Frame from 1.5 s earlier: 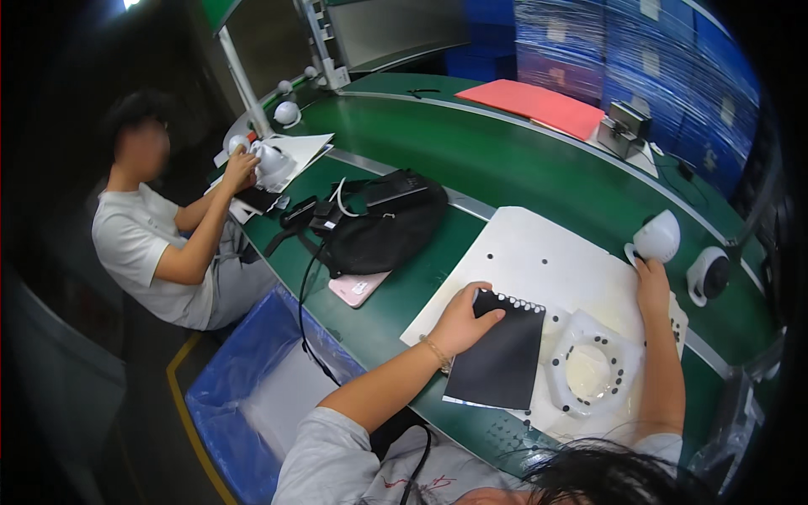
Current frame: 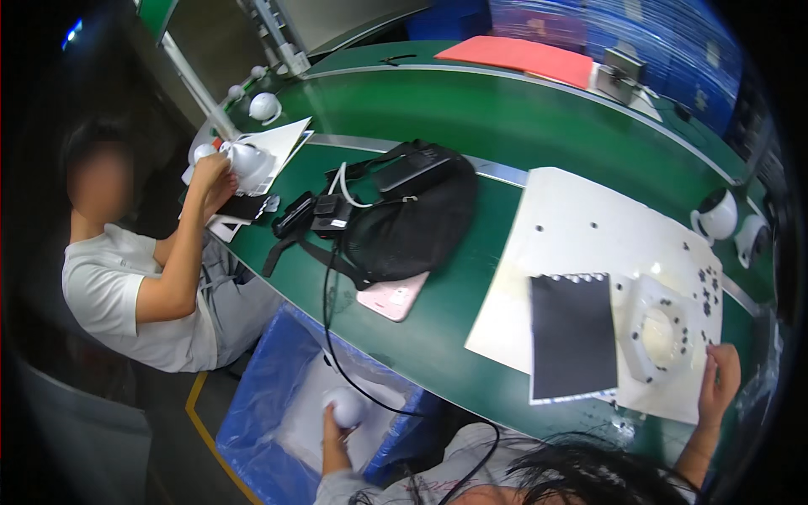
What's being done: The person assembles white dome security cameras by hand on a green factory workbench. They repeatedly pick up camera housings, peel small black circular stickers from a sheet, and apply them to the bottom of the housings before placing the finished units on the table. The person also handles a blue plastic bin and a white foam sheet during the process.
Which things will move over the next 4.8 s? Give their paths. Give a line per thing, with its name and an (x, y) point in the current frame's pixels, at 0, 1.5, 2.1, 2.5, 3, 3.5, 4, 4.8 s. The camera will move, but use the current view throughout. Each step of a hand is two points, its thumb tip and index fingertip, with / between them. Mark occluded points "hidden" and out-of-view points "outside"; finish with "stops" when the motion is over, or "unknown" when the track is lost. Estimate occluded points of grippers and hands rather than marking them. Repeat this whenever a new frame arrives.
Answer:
black sticker sheet: (573, 337) (602, 417) (615, 406) (623, 410) (620, 411) stops
white dome camera: (342, 407) (695, 328) stops
left hand: (331, 402)/(338, 398) (629, 402)/(613, 368) (641, 388)/(623, 387) (647, 387)/(627, 390) (644, 385)/(623, 393) (641, 397)/(625, 393) (651, 404)/(645, 399) (650, 390)/(657, 377)
right hand: (712, 361)/(712, 357) (673, 415)/(707, 357) (692, 403)/(699, 394) (690, 396)/(717, 369) (693, 397)/(721, 382) (685, 397)/(710, 383) (686, 408)/(713, 383) (705, 379)/(733, 359)

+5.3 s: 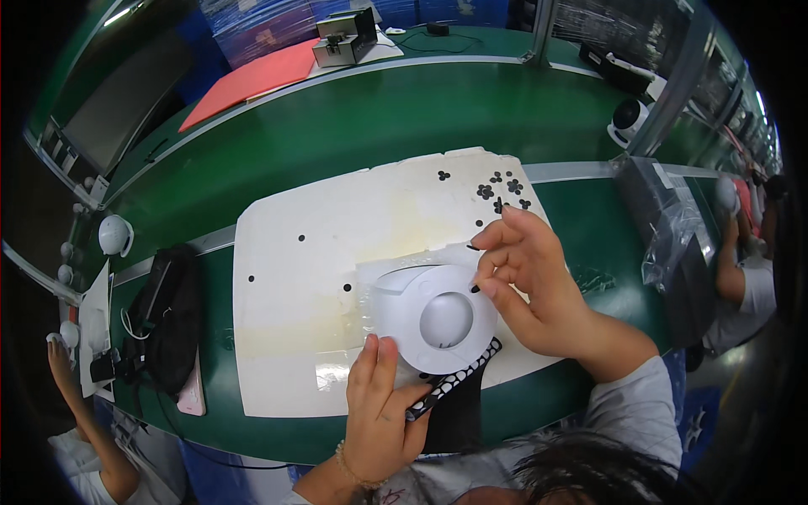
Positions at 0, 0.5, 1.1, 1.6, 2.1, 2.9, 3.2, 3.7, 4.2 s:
white dome camera: (436, 316) (432, 314) (420, 318) (413, 320) (418, 319) (431, 317) (430, 317) (434, 318) (426, 319)
left hand: (421, 403)/(420, 386) (418, 406)/(421, 383) (416, 407)/(425, 384) (419, 399)/(423, 380) (426, 395)/(429, 379) (423, 392)/(424, 378) (424, 391)/(424, 378) (423, 389)/(423, 373) (424, 380)/(425, 368)
right hand: (493, 288)/(493, 211) (492, 286)/(491, 232) (444, 299)/(422, 250) (449, 349)/(447, 347) (452, 358)/(443, 347) (481, 341)/(483, 336) (481, 344)/(480, 338) (485, 360)/(472, 344) (495, 301)/(481, 280)

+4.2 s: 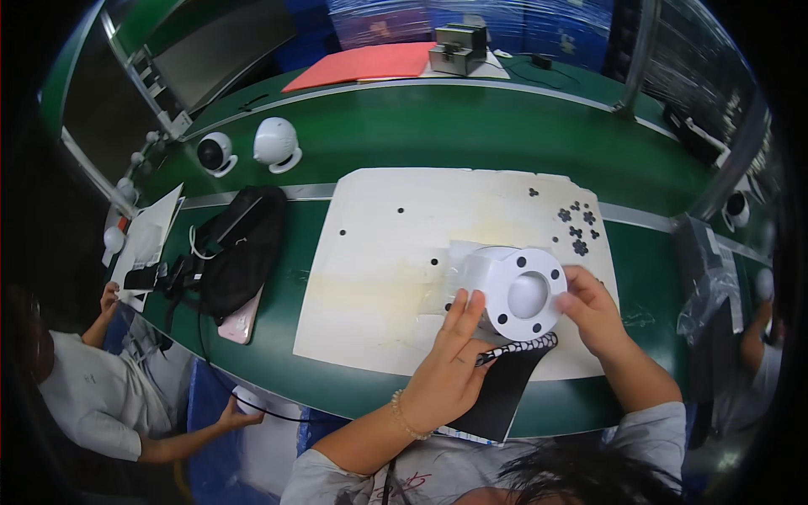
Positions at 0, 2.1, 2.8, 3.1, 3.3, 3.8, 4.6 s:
black sticker sheet: (500, 389) (449, 382) (480, 374) (478, 380) (477, 382) (482, 384) (486, 384)
white dome camera: (515, 290) (687, 175) stops
white dome camera: (276, 144) (502, 287) (514, 281) stops
left hand: (484, 357)/(490, 345) (422, 370)/(406, 360) (446, 355)/(432, 355) (446, 360)/(436, 355) (453, 361)/(440, 355) (455, 372)/(438, 362) (459, 375)/(447, 367)
right hand: (564, 297)/(554, 281) (543, 269)/(549, 235) (533, 345)/(530, 331) (519, 356)/(520, 334) (523, 357)/(522, 338) (525, 345)/(529, 340) (542, 352)/(535, 337)

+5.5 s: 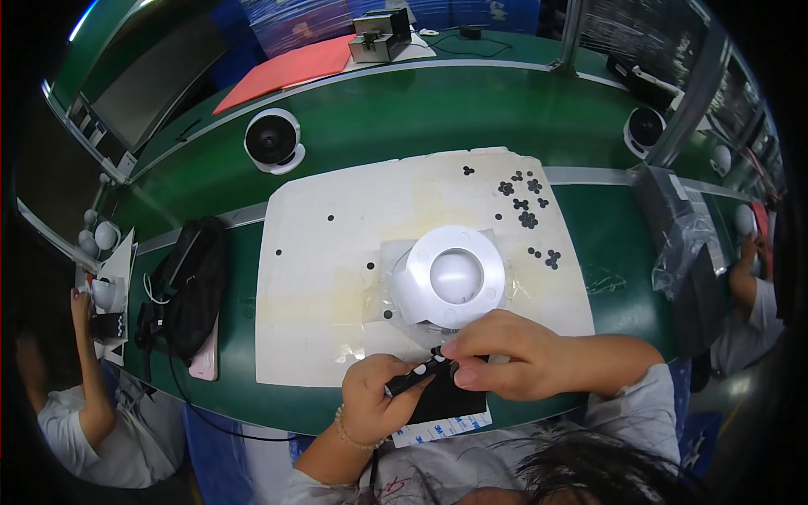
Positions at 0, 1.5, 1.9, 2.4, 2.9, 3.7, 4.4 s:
black sticker sheet: (442, 394) (466, 378) (465, 380) (463, 384) (459, 384) stops
left hand: (427, 376)/(411, 371) (430, 383)/(446, 367) (429, 384)/(447, 366) (432, 381)/(448, 363) (431, 381)/(448, 364) (430, 373)/(440, 359) (435, 370)/(436, 360)
right hand: (467, 381)/(438, 372) (498, 258)/(484, 191) (498, 261)/(480, 204) (467, 282)/(453, 233) (461, 286)/(449, 235) (469, 335)/(473, 330) (480, 364)/(477, 340)

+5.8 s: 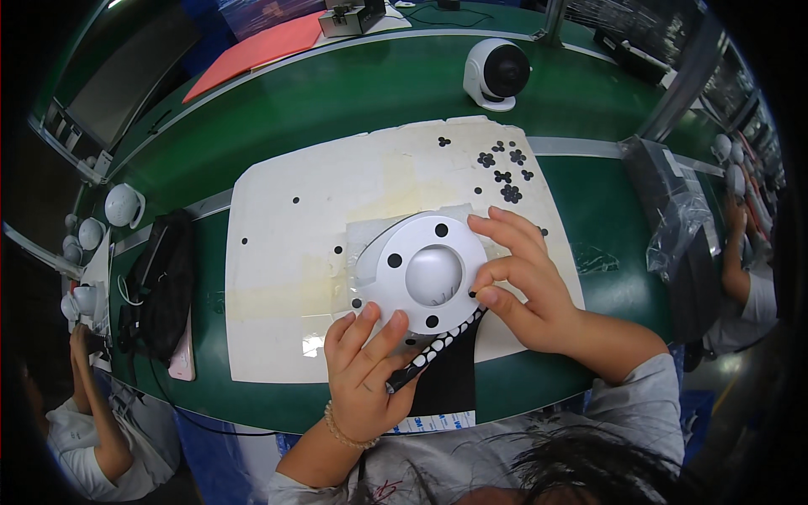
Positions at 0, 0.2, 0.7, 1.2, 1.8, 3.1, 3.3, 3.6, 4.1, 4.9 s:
black sticker sheet: (441, 377) (443, 376) (440, 381) (426, 387) (418, 382) (278, 389) (281, 413) (375, 412) (433, 421) (428, 419)
white dome camera: (423, 270) (424, 269) (438, 263) (466, 189) (473, 78) (615, 106) stops
white dome camera: (124, 205) (124, 205) (124, 205) (124, 205) (124, 205) (195, 173) (365, 267) (421, 277) (403, 319) (403, 319)
left hand: (410, 363)/(408, 352) (411, 361)/(410, 352) (416, 363)/(416, 352) (415, 371)/(414, 356) (398, 369)/(389, 349) (243, 366)/(243, 360) (248, 404)/(245, 397) (347, 397)/(341, 389) (410, 385)/(398, 364) (407, 377)/(391, 384)
right hand: (483, 296)/(481, 285) (486, 303)/(483, 285) (500, 299)/(495, 257) (498, 180)/(482, 169) (452, 126)/(457, 122) (252, 185)/(250, 97) (417, 285)/(404, 178) (453, 297)/(437, 218) (430, 384)/(418, 364) (428, 400)/(419, 399)

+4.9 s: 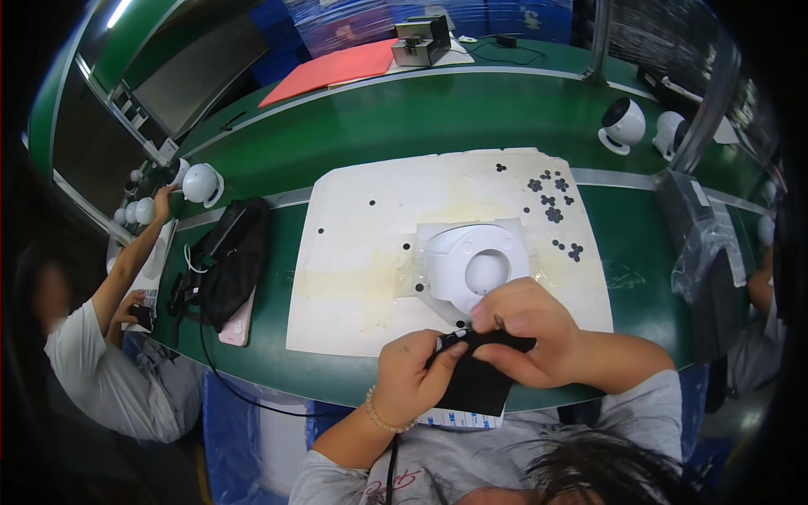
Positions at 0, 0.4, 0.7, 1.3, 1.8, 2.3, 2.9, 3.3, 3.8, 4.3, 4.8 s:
black sticker sheet: (476, 377) (471, 368) (478, 365) (480, 358) (479, 363) (478, 365) (472, 368) (477, 365) (484, 362) stops
white dome camera: (475, 268) (475, 268) (476, 260) (470, 253) (456, 250) (463, 253) (458, 254) (468, 255) (472, 254) stops
left hand: (460, 345)/(445, 352) (461, 343)/(446, 343) (459, 345)/(450, 336) (458, 347)/(454, 332) (458, 348)/(458, 333) (459, 345)/(456, 330) (463, 338)/(445, 336) stops
right hand: (480, 355)/(477, 335) (490, 368)/(462, 357) (524, 253)/(532, 187) (529, 262)/(518, 226) (484, 256)/(477, 199) (495, 283)/(486, 270) (485, 317)/(484, 304) (486, 337)/(485, 321) (520, 302)/(519, 295) (518, 309)/(518, 298) (518, 300)/(519, 293)

